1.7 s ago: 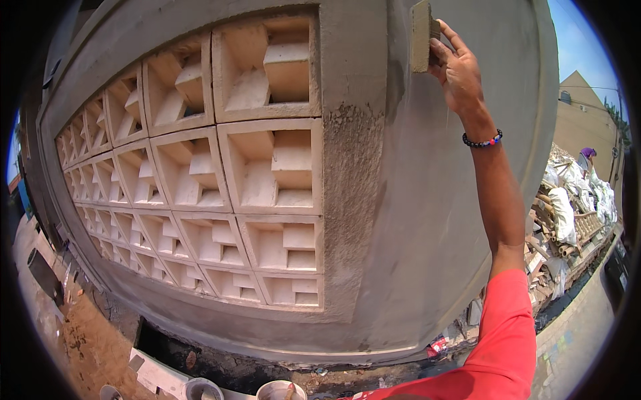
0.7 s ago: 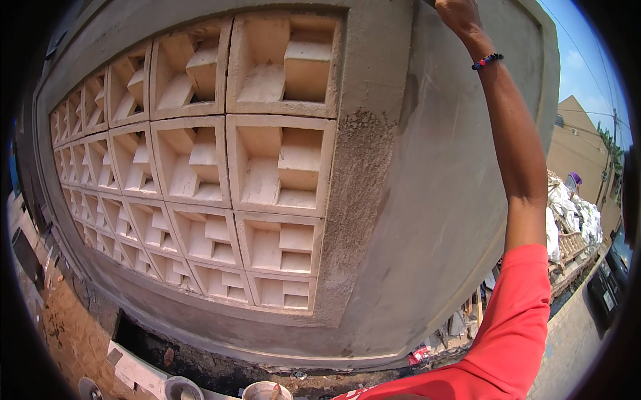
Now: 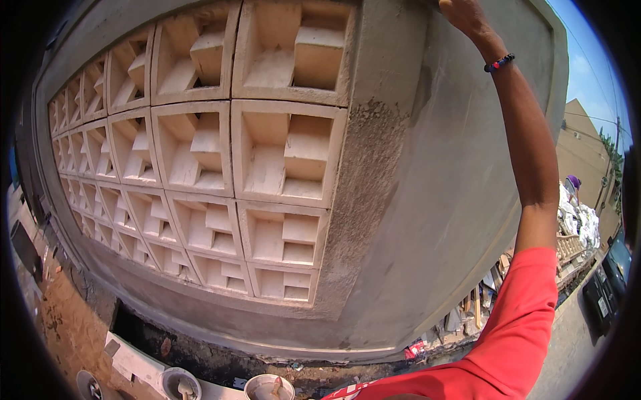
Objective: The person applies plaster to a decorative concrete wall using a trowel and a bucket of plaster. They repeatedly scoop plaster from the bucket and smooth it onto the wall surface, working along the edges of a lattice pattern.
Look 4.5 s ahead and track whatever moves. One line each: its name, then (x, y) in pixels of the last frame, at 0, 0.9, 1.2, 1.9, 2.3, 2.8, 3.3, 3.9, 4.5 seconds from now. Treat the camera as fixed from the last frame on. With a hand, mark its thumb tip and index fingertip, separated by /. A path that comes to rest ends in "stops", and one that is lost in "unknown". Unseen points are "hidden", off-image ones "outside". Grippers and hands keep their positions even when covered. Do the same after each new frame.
small rectangular plastering trowel: hidden (382, 90) (399, 42) (390, 226) (327, 344) (288, 390) hidden hidden hidden
white plastic bucket with a brush inside: hidden (270, 398) (269, 398) (269, 398) (278, 391) (291, 384) (293, 390) (285, 394) (282, 395)
right hand: outside (408, 94)/(391, 74) (427, 42)/(414, 18) (396, 224)/(381, 204) (336, 342)/(324, 326) (298, 393)/(298, 391) (383, 172)/(375, 146) (381, 82)/(381, 56) (398, 88)/(399, 79)

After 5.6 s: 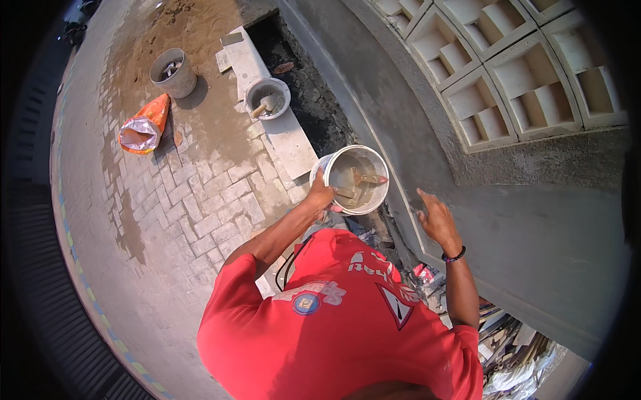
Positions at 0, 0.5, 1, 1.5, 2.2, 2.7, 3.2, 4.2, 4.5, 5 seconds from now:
small rectangular plastering trowel: hidden (367, 214) (386, 213) (598, 232) hidden hidden hidden hidden hidden hidden
white plastic bucket with a brush inside: (355, 180) (382, 198) (386, 201) (368, 190) (344, 175) (348, 172) (344, 177) (356, 175) stops
left hand: (333, 189)/(321, 166) (360, 202)/(347, 178) (366, 203)/(354, 178) (350, 192)/(357, 179) (324, 187)/(323, 185) (329, 178)/(329, 179) (328, 177)/(328, 181) (339, 178)/(343, 160) (336, 177)/(342, 157) (335, 174)/(342, 156)
right hand: (421, 214)/(420, 191) (360, 211)/(358, 203) (399, 213)/(396, 202) (598, 252)/(607, 235) unknown

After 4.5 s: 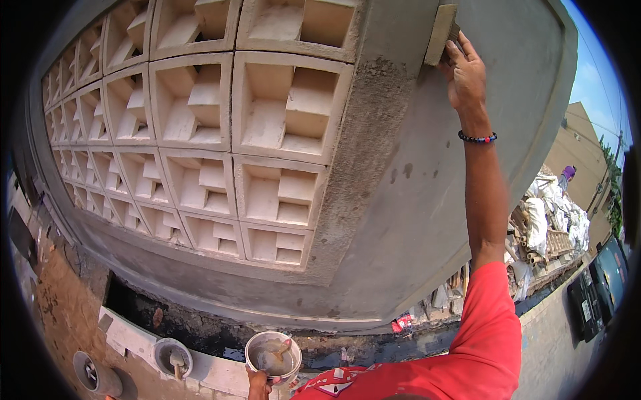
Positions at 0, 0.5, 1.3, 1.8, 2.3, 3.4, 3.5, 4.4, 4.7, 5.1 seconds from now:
small rectangular plastering trowel: (442, 35) (462, 43) (418, 67) (387, 85) (412, 43) (393, 101) (408, 86) outside (376, 116) (408, 52)
right hand: (451, 43)/(451, 30) (469, 53)/(476, 33) outside (414, 92)/(398, 71) (439, 55)/(426, 31) (416, 111)/(405, 83) (426, 100)/(420, 73) outside (405, 115)/(389, 92) outside

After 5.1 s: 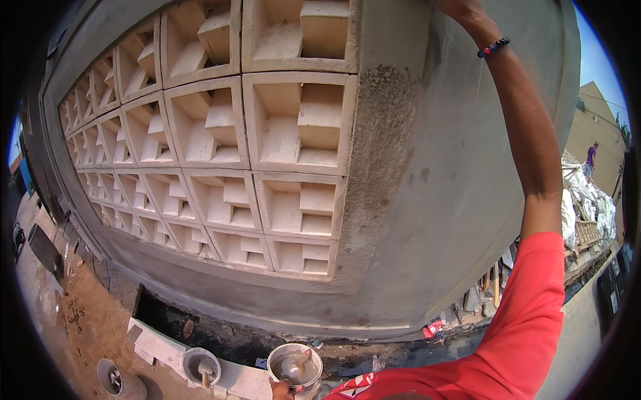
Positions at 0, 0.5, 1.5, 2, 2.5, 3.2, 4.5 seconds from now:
small rectangular plastering trowel: (403, 55) outside outside (429, 142) (405, 41) outside outside
white plastic bucket with a brush inside: (294, 368) (289, 364) (293, 364) (290, 354) (282, 360) (290, 360) (299, 363)
left hand: (286, 375)/(287, 374) (284, 376)/(289, 376) (289, 380)/(280, 369) (281, 369)/(274, 356) (273, 371)/(264, 359) (279, 369)/(273, 357) (288, 370)/(281, 357)
right hand: outside outside outside (435, 146)/(440, 126) (429, 54)/(417, 27) outside outside

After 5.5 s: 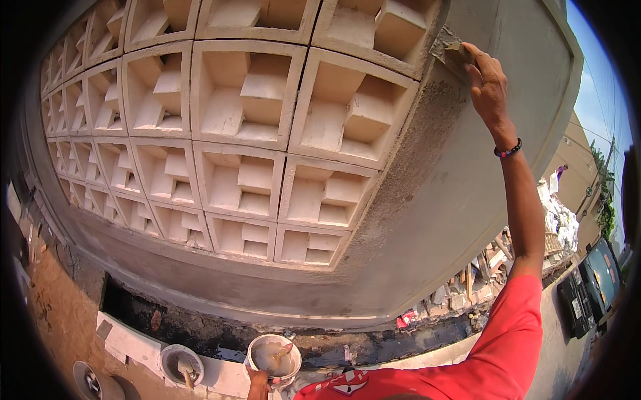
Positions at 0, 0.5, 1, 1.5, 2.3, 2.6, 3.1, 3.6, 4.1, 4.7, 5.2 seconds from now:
small rectangular plastering trowel: (452, 54) (449, 96) (372, 276) (319, 324) (254, 374) (238, 382) (200, 363) outside hidden hidden (86, 312)
white plastic bucket with a brush inside: (272, 360) (270, 364) outside outside outside outside outside outside (93, 364) (90, 332) (74, 313)
left hand: (267, 366)/(259, 353) (271, 379)/(252, 380) outside outside outside outside outside (73, 367)/(73, 363) (87, 366)/(86, 361) (84, 343)/(83, 333) (70, 323)/(69, 313)
right hand: (467, 67)/(462, 45) (460, 121)/(454, 102) (386, 267)/(376, 262) (327, 316)/(315, 313) (256, 376)/(253, 371) (239, 382)/(239, 379) (201, 364)/(201, 359) (233, 399)/(241, 399) outside (198, 390)/(202, 387) (84, 311)/(86, 303)

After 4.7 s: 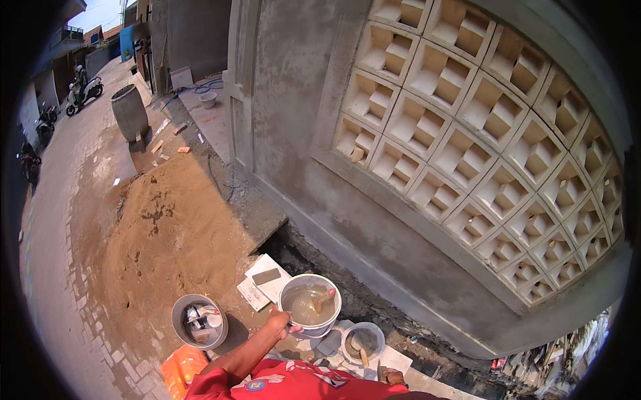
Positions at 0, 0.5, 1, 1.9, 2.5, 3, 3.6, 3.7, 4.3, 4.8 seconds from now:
small rectangular plastering trowel: hidden (338, 288) (247, 251) (252, 257) (239, 227) (237, 202) (299, 186) (317, 166) (387, 1) outside
white plastic bucket with a brush inside: (309, 304) (278, 273) (259, 259) (261, 256) (242, 232) (241, 204) (279, 211) (281, 207) (268, 164) (252, 156)
left hand: (291, 316)/(286, 300) (260, 282)/(252, 265) (241, 267)/(234, 250) (246, 266)/(237, 252) (226, 240)/(227, 230) (225, 213)/(226, 202) (260, 215)/(262, 203) (263, 210)/(264, 199) (249, 166)/(255, 160) (234, 155)/(241, 154)
right hand: (383, 371)/(384, 369) (341, 287)/(341, 277) (258, 248)/(253, 240) (257, 254)/(256, 246) (246, 223)/(244, 218) (246, 203)/(244, 197) (306, 187)/(306, 178) (322, 168)/(324, 159) (390, 4)/outside outside

